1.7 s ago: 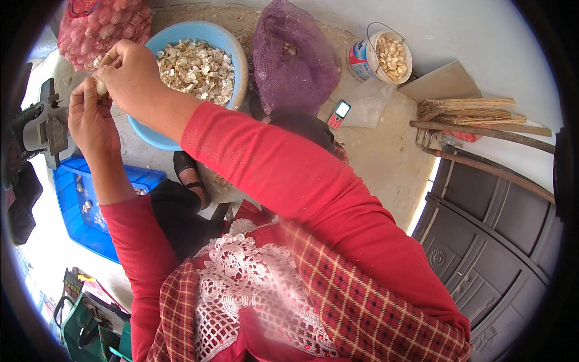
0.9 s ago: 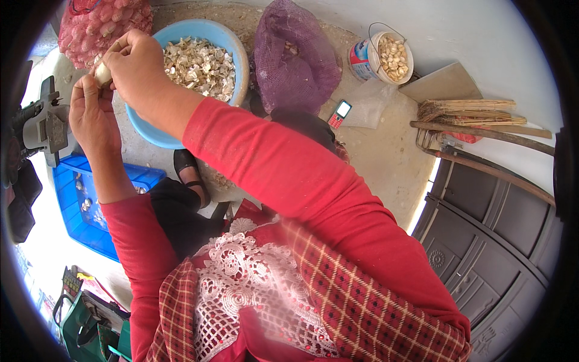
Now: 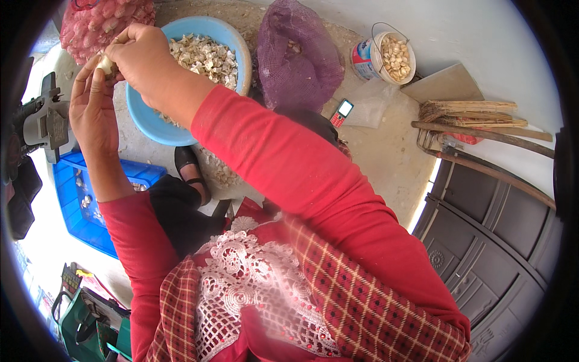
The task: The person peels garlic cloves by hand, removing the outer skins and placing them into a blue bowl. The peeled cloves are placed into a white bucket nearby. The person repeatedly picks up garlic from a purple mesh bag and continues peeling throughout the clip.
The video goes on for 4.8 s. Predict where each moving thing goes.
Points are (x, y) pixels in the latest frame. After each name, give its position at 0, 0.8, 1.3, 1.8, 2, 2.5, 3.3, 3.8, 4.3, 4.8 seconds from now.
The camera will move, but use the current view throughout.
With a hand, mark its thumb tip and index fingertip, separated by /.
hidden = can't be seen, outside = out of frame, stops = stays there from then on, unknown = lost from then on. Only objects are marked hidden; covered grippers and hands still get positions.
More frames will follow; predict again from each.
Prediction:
garlic bulb: (107, 66) (110, 74) (108, 71) (110, 69) (112, 70) (103, 67) (91, 75) stops
left hand: (94, 75)/(98, 58) (97, 80)/(103, 63) (95, 77)/(101, 62) (90, 76)/(99, 63) (92, 75)/(102, 67) (91, 74)/(98, 55) (76, 84)/(86, 61) (73, 93)/(83, 67) (70, 92)/(80, 65) (75, 91)/(86, 67)
right hand: (109, 51)/(111, 53) (110, 60)/(116, 59) (110, 62)/(118, 56) (106, 75)/(113, 61) (108, 75)/(115, 61) (104, 59)/(109, 60) (102, 60)/(99, 73) (102, 66)/(99, 79) (95, 68)/(95, 75) (101, 66)/(98, 75)

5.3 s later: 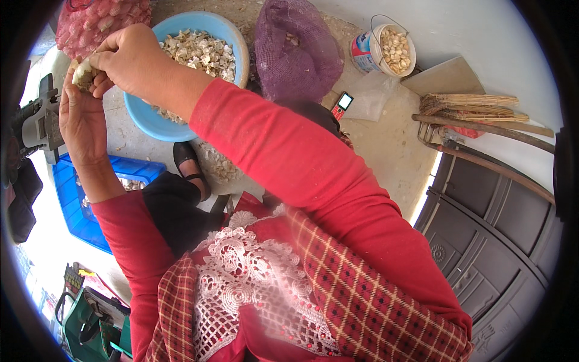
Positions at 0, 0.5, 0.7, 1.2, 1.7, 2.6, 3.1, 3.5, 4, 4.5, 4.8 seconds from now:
garlic bulb: (84, 75) (85, 75) (86, 74) (93, 72) (103, 71) (97, 73) (102, 66) (108, 67) (108, 75) (87, 111) (80, 122)
left hand: (71, 87)/(80, 63) (71, 89)/(82, 63) (73, 88)/(83, 62) (77, 80)/(89, 55) (91, 72)/(98, 54) (84, 77)/(101, 56) (90, 71)/(110, 51) (99, 65)/(112, 57) (98, 78)/(109, 67) (87, 101)/(94, 104) (88, 102)/(85, 106)
right hand: (93, 61)/(92, 69) (97, 61)/(93, 72) (100, 59)/(94, 71) (105, 55)/(105, 60) (111, 60)/(115, 65) (105, 79)/(109, 68) (106, 81)/(117, 69) (121, 73)/(130, 67) (125, 66)/(126, 70) (161, 19)/(161, 25) (178, 14)/(178, 17)

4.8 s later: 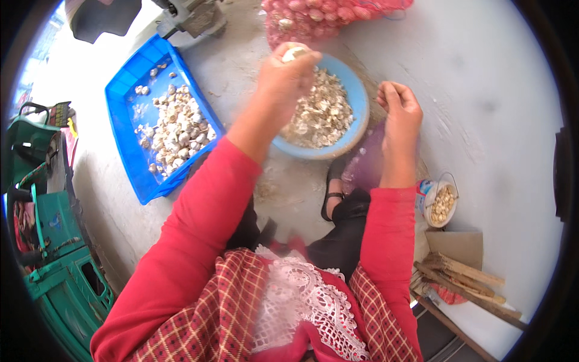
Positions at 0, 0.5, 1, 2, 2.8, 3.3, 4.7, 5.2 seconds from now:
garlic bulb: (295, 55) (323, 66) (205, 90) hidden hidden hidden hidden hidden
left hand: (319, 58)/(310, 55) (325, 54)/(326, 65) (199, 80)/(197, 78) (273, 75)/(277, 74) (326, 108)/(326, 105) (328, 114)/(326, 112) (329, 119)/(325, 116) unknown
right hand: (389, 85)/(384, 85) (377, 86)/(371, 84) (367, 90)/(362, 91) (343, 159)/(339, 145) (378, 159)/(378, 158) (373, 142)/(374, 136) (381, 133)/(381, 131) (383, 128)/(380, 125)

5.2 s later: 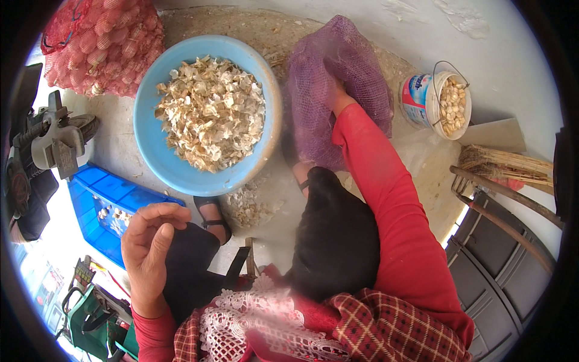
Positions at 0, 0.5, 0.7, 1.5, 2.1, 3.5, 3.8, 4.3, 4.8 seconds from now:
garlic bulb with stem: hidden hidden hidden hidden hidden (116, 156) (109, 155) (106, 144) (108, 149)
right hand: (305, 64)/(303, 58) (306, 69)/(308, 58) (306, 72)/(308, 60) (311, 87)/(312, 74) (333, 85)/(320, 74) (106, 183)/(100, 150) (100, 179)/(105, 156) (97, 129)/(112, 117) (111, 87)/(122, 83)

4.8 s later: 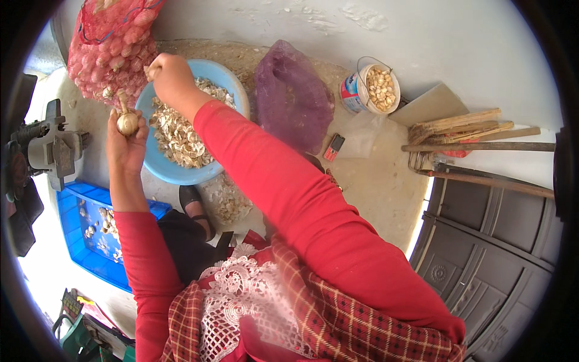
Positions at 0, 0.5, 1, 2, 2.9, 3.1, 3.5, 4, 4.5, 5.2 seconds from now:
garlic bulb with stem: (128, 122) (130, 123) (129, 121) (129, 127) (131, 113) (132, 112) (134, 108) (128, 112) (130, 108) (129, 108)
left hand: (114, 108)/(130, 106) (116, 105)/(133, 96) (117, 105)/(133, 100) (116, 111)/(129, 109) (118, 105)/(129, 88) (118, 104)/(129, 86) (120, 104)/(132, 86) (111, 106)/(127, 90) (122, 101)/(129, 92) (123, 100)/(131, 87)
right hand: (143, 74)/(149, 75) (125, 117)/(131, 115) (121, 101)/(129, 106) (151, 67)/(153, 70) (129, 98)/(130, 99) (131, 96)/(131, 99) (139, 86)/(132, 93) (127, 93)/(127, 96) (137, 90)/(128, 97) (132, 94)/(126, 98)

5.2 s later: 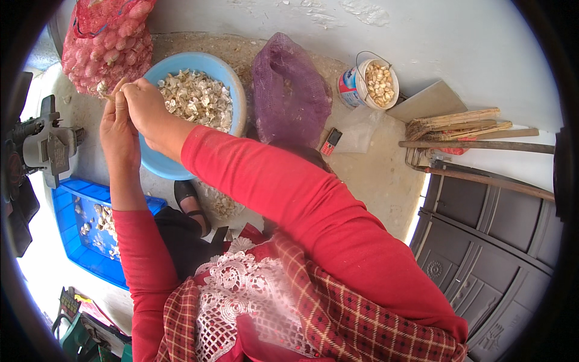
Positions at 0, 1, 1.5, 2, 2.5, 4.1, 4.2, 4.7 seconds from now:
garlic bulb with stem: (123, 102) (134, 95) (124, 99) (126, 102) (137, 100) (118, 102) (117, 102) (125, 105)
left hand: (117, 95)/(125, 80) (143, 98)/(134, 75) (123, 98)/(121, 85) (128, 103)/(123, 94) (137, 102)/(131, 86) (117, 102)/(118, 84) (115, 102)/(118, 84) (124, 104)/(122, 87)
right hand: (126, 88)/(119, 92) (143, 75)/(132, 80) (132, 81)/(129, 83) (124, 93)/(122, 96) (137, 78)/(132, 84) (121, 87)/(122, 92) (119, 89)/(122, 93) (130, 83)/(128, 91)

